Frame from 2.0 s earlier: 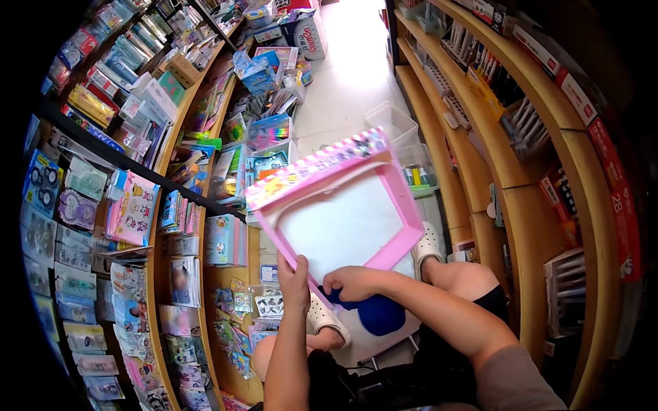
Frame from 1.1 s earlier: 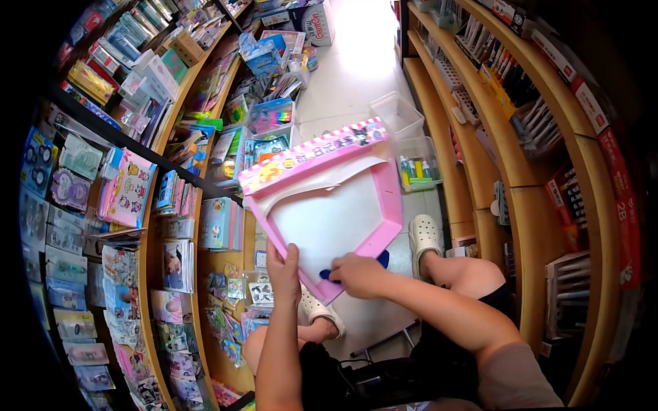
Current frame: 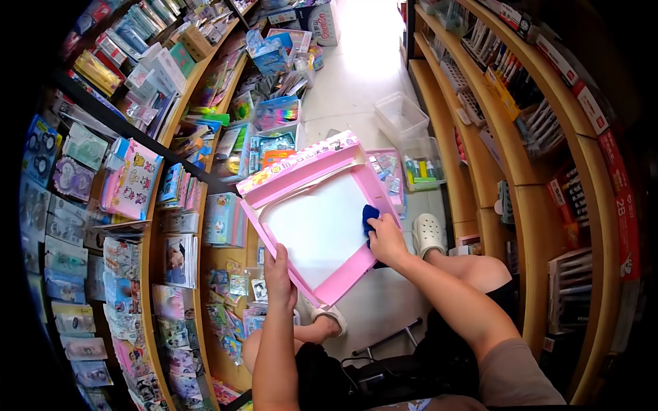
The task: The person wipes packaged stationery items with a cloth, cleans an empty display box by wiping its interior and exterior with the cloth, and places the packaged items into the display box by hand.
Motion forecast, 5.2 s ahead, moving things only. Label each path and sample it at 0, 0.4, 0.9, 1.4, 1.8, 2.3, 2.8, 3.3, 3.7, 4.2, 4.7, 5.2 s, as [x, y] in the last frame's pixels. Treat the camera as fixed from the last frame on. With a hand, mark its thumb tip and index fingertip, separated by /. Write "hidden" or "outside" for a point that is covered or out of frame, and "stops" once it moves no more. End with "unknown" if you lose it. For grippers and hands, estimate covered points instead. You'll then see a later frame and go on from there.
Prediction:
empty pink cardboard display box: [319, 219] [336, 216] [331, 224] [322, 220] [314, 218] [290, 210] [297, 211] [317, 211] [322, 205] [300, 198] [336, 198] [328, 196]
blue cloth: [371, 220] [316, 253] [374, 204] [373, 251] [362, 267] [373, 250] [377, 240] [369, 259] [377, 265] [368, 256] [377, 246] [382, 249]
left hand: [279, 245]/[281, 235] [304, 248]/[299, 236] [301, 258]/[296, 242] [299, 266]/[287, 244] [297, 253]/[273, 234] [278, 245]/[253, 231] [277, 247]/[259, 232] [298, 249]/[279, 232] [299, 246]/[270, 229] [273, 238]/[257, 228] [320, 243]/[287, 225] [309, 240]/[275, 222]
right hand: [371, 234]/[368, 222] [338, 259]/[322, 242] [380, 220]/[382, 199] [370, 244]/[373, 242] [355, 260]/[351, 266] [371, 288]/[372, 283] [374, 213]/[379, 207] [334, 275]/[332, 272] [360, 310]/[356, 313] [366, 240]/[359, 241] [346, 257]/[343, 251] [380, 291]/[377, 295]

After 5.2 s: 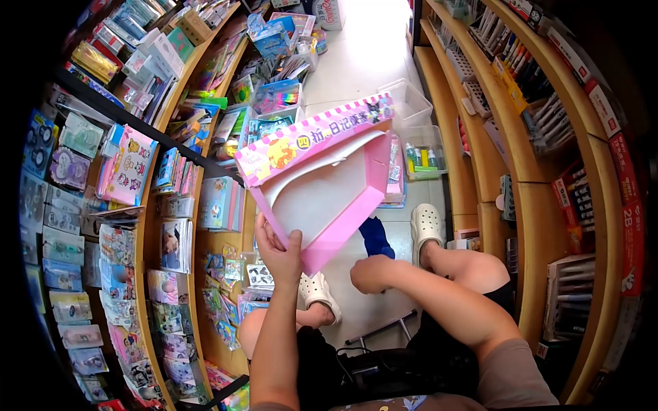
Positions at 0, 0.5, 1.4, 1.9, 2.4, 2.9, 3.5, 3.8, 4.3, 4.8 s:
empty pink cardboard display box: [318, 184] [310, 234] [357, 251] [367, 232] stops
blue cloth: [376, 239] [368, 239] [442, 170] [443, 184] [365, 242] [361, 225] [409, 213] [450, 185] [422, 164] [413, 150]
pink tray of packaged stationery: [395, 173] [395, 173] [395, 173] [395, 173] [395, 173] [395, 173] [395, 173] [395, 173] [395, 173] [367, 138]
left hand: [298, 228]/[264, 209] [286, 234]/[272, 233] [337, 262]/[314, 254] [416, 246]/[413, 241] [326, 220]/[340, 201] [387, 263]/[373, 215] [388, 274]/[392, 246] [392, 254]/[390, 246] [359, 198]/[349, 198] [362, 180]/[355, 184]
right hand: [372, 284]/[369, 287] [358, 223]/[348, 223] [453, 141]/[440, 121] [460, 130]/[451, 117] [387, 188]/[399, 172] [352, 231]/[348, 212] [388, 205]/[393, 197] [421, 181]/[423, 165] [416, 172]/[422, 141] [404, 164]/[404, 140]

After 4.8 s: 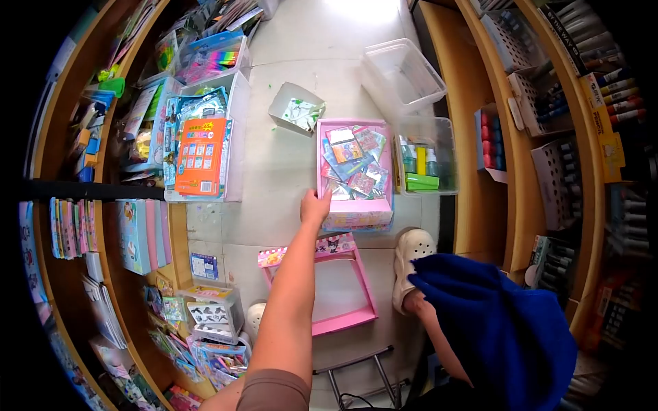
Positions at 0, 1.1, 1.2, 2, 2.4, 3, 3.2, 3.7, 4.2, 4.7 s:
blue cloth: [499, 324] [490, 345] [492, 360] outside outside [429, 396] [421, 400] outside hidden hidden
pink tray of packaged stationery: [355, 173] [341, 205] [335, 216] [314, 302] [310, 316] stops
small orange and white stationery packet: [343, 146] [343, 146] [343, 146] [343, 146] [310, 291] [300, 292] [304, 293] [381, 321] [406, 356] [241, 340]
left hand: [328, 192]/[317, 194] [320, 235]/[318, 224] [314, 250]/[312, 238] [299, 329]/[291, 320] [314, 310]/[297, 296] [307, 321]/[291, 310] [311, 333]/[306, 317] outside unknown
right hand: [461, 334]/[482, 278] [468, 357]/[487, 304] [469, 367]/[487, 317] outside [406, 405]/[413, 368] [393, 389]/[412, 367] [390, 385]/[402, 379] outside/[382, 409] unknown

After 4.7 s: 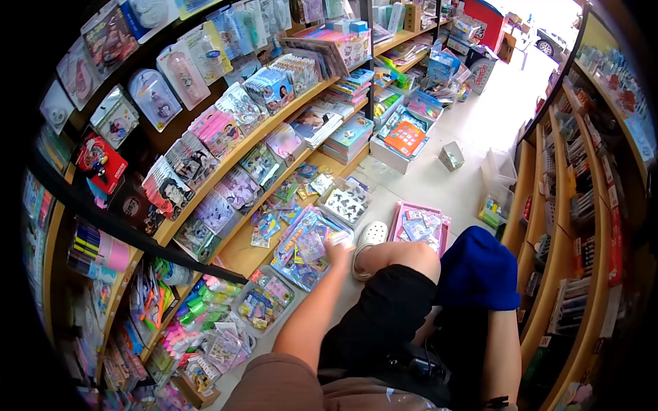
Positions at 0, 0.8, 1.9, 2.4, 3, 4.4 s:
blue cloth: [477, 270] [495, 221] [474, 243] [474, 243] [461, 246] [469, 240]
small orange and white stationery packet: [339, 239] [379, 190] hidden hidden hidden hidden
flat blue stationery packet: [415, 229] [415, 229] [424, 239] [413, 232] [413, 222] hidden
left hand: [340, 242]/[337, 236] [372, 199]/[367, 197] [447, 225]/[459, 238] [450, 221]/[458, 230] [466, 229]/[462, 208] [279, 219]/[276, 225]
right hand: [463, 266]/[471, 251] [482, 216]/[483, 214] [465, 230]/[466, 218] [480, 210]/[460, 209] [458, 218]/[451, 210] [464, 214]/[452, 215]

